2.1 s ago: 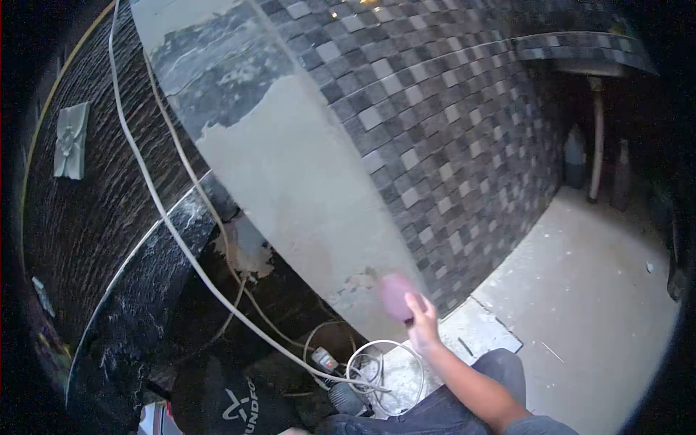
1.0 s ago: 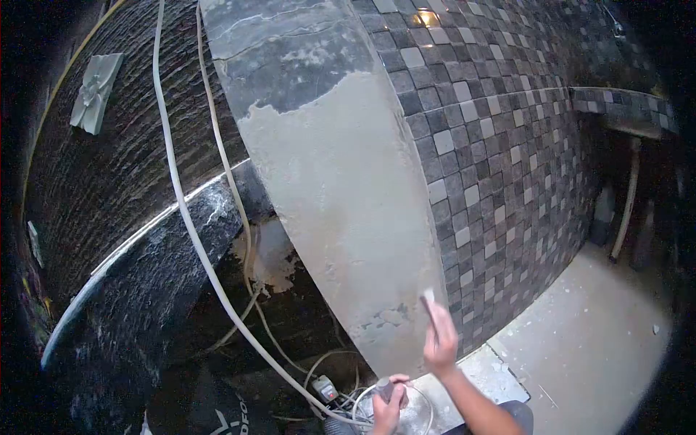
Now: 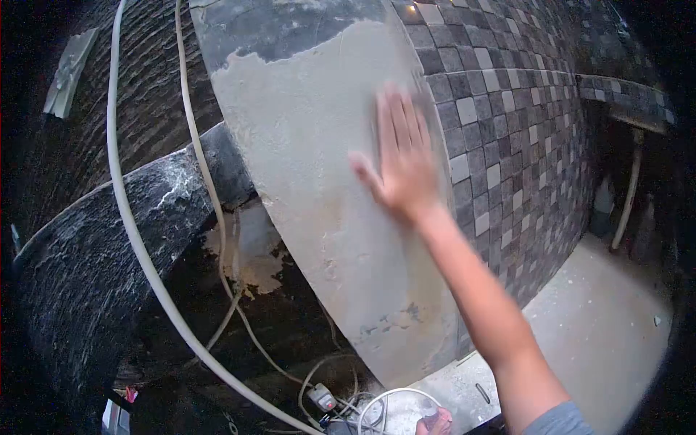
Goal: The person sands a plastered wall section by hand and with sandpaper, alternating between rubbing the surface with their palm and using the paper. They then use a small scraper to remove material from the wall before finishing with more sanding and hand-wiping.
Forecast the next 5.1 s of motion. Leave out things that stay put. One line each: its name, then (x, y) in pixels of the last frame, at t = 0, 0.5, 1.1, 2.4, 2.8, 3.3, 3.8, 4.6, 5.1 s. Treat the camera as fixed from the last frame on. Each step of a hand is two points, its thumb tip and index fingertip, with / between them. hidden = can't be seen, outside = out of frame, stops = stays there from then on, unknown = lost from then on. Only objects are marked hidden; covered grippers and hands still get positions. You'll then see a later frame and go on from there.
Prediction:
flat maroon sandpaper sheet: (403, 125) (401, 116) (429, 239) (407, 100) (426, 232) (401, 253) (384, 269) (305, 74) (276, 79)
folded purple sandpaper: (432, 420) (431, 424) (435, 423) outside (447, 434) (449, 432) (456, 429) (444, 421) (441, 417)
left hand: (443, 416)/(444, 423) (443, 416)/(442, 425) (445, 418)/(443, 427) (454, 432)/(452, 430) (458, 432)/(457, 432) (458, 431)/outside (466, 431)/outside (455, 420)/(451, 426) (450, 417)/(446, 425)
right hand: (352, 167)/(387, 105) (357, 157)/(391, 93) (389, 260)/(412, 202) (357, 136)/(391, 77) (378, 255)/(408, 197) (356, 278)/(379, 219) (339, 297)/(361, 240) (258, 131)/(291, 63) (230, 141)/(254, 76)

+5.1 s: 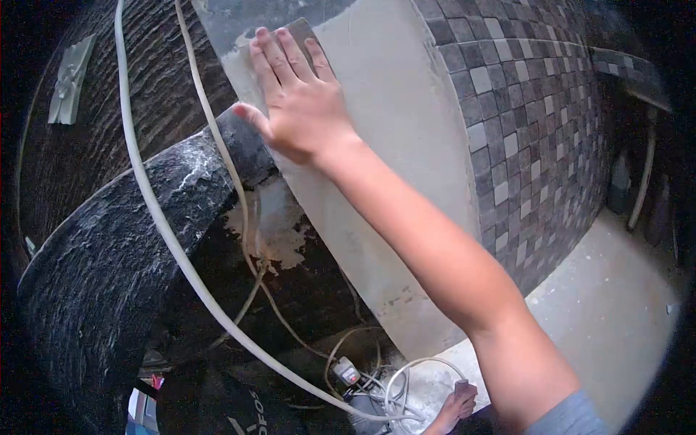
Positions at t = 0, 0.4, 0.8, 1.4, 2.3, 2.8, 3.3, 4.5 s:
flat maroon sandpaper sheet: (287, 57) (277, 76) (389, 250) (347, 161) (391, 269) (404, 277) (379, 252) (359, 219)
folded purple sandpaper: (461, 390) (446, 390) (453, 392) (453, 393) (448, 403) (441, 411) (450, 415) (450, 402)
left hand: (469, 391)/(465, 399) (455, 389)/(451, 397) (460, 392)/(458, 398) (455, 392)/(457, 400) (457, 404)/(458, 405) (453, 406)/(454, 409) (463, 413)/(465, 417) (461, 404)/(464, 407)
right hand: (247, 120)/(265, 56) (239, 141)/(252, 72) (347, 273)/(362, 220) (302, 213)/(321, 147) (352, 294)/(358, 247) (361, 290)/(371, 245) (338, 279)/(350, 228) (328, 260)/(332, 207)

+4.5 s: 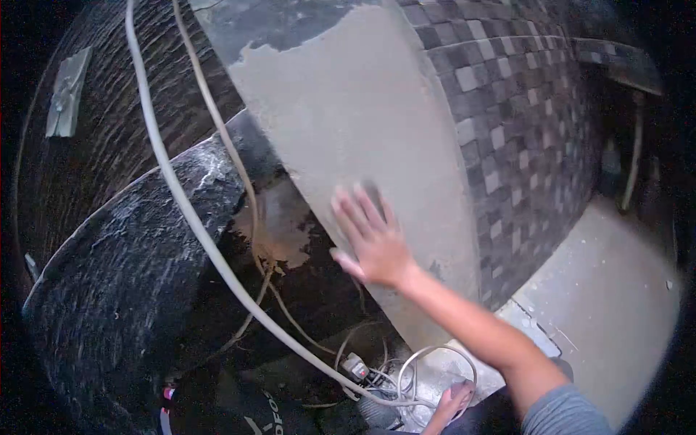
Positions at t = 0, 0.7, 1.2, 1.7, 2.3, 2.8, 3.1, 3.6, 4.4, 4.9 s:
flat maroon sandpaper sheet: (362, 213) (465, 300) hidden hidden (519, 300) (493, 318) (469, 368) (449, 400) (293, 433) (350, 270)
folded purple sandpaper: (459, 389) (457, 393) hidden hidden (451, 416) (457, 408) (449, 410) (476, 414) (514, 314) (510, 320)
right hand: (335, 253)/(336, 203) (478, 315)/(473, 301) unknown

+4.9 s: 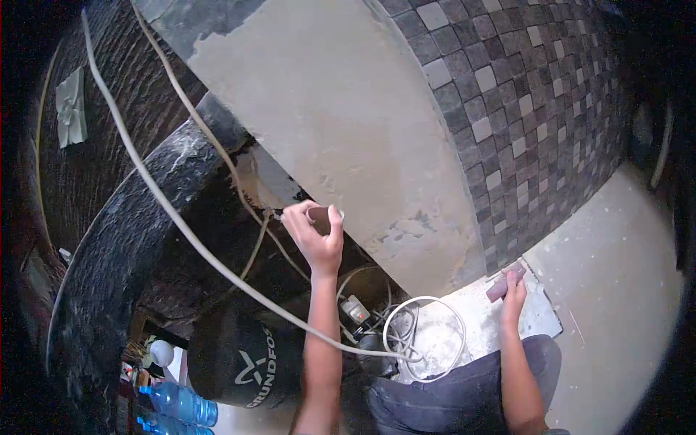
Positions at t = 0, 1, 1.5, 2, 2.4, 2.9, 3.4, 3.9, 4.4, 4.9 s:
flat maroon sandpaper sheet: (320, 220) (295, 180) (335, 188) (367, 210) (366, 212) (345, 183) (342, 188) (335, 175) (320, 172) (314, 169)
folded purple sandpaper: (505, 284) (494, 287) (494, 287) (490, 291) (490, 289) (500, 286) (496, 288) (497, 287) (491, 288) (490, 289)
left hand: (333, 209)/(319, 209) (358, 180)/(348, 185) (377, 206)/(382, 200) (400, 227)/(402, 221) (396, 220)/(401, 216) (383, 197)/(388, 192) (384, 199)/(388, 192) (380, 194)/(387, 187) (383, 188)/(375, 189) (373, 177)/(373, 175)
right hand: (513, 273)/(505, 271) (500, 277)/(492, 277) (498, 278)/(492, 278) (496, 280)/(490, 280) (496, 279)/(489, 279) (508, 275)/(499, 275) (504, 277)/(494, 275) (503, 278)/(493, 278) (498, 280)/(488, 280) (497, 280)/(488, 280)

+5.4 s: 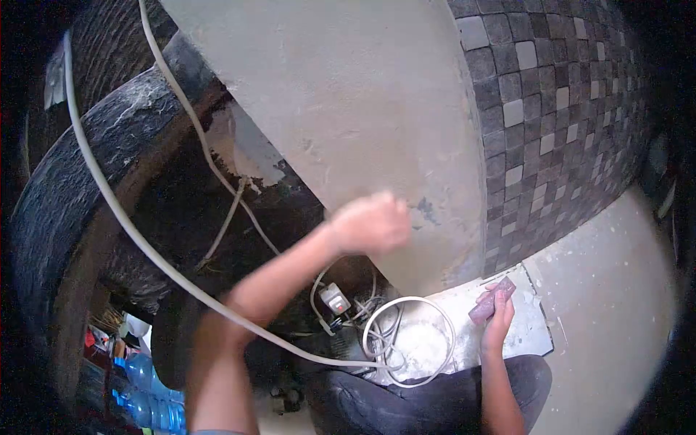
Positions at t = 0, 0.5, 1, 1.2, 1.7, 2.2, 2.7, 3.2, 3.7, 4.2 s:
flat maroon sandpaper sheet: (350, 211) (326, 141) (291, 107) (360, 192) (358, 202) (342, 190) (345, 178) (303, 138) (285, 129) (241, 78)
folded purple sandpaper: (492, 301) (489, 302) (500, 301) (501, 303) (500, 302) (502, 301) (501, 300) (504, 301) (505, 301) (510, 299)
left hand: (385, 223)/(388, 218) (384, 169)/(387, 165) (369, 133)/(373, 128) (401, 222)/(408, 217) (396, 213)/(403, 207) (381, 196)/(385, 190) (389, 197)/(391, 194) (381, 156)/(383, 153) (368, 147)/(371, 143) (340, 88)/(343, 82)
right hand: (503, 291)/(491, 289) (501, 292)/(489, 289) (512, 292)/(499, 288) (513, 295)/(501, 290) (512, 293)/(499, 288) (513, 292)/(501, 286) (513, 292)/(500, 287) (517, 293)/(503, 287) (522, 291)/(505, 286) (525, 291)/(509, 285)

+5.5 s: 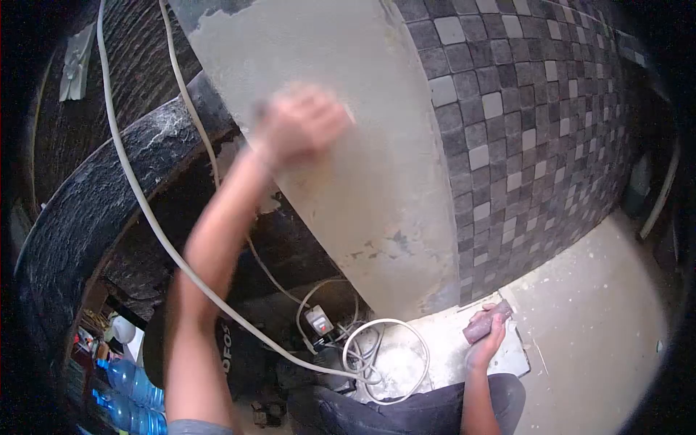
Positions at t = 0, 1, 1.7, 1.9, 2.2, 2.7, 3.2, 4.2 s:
flat maroon sandpaper sheet: (264, 114) (224, 335) (207, 283) (195, 224) (228, 93) (212, 81) (233, 117) (240, 124)
folded purple sandpaper: (486, 322) (464, 325) (454, 331) stops
left hand: (335, 134)/(339, 130) (272, 324)/(260, 330) (261, 284)/(259, 279) (265, 223)/(256, 218) (304, 98)/(296, 95) (295, 80)/(289, 81) (302, 98)/(294, 103) (320, 133)/(313, 132)
right hand: (498, 316)/(485, 309) (467, 319)/(463, 316) (453, 326)/(451, 325) (451, 325)/(449, 324) (448, 321)/(445, 318) (454, 317)/(447, 313) (454, 319)/(447, 313) (459, 320)/(450, 313)

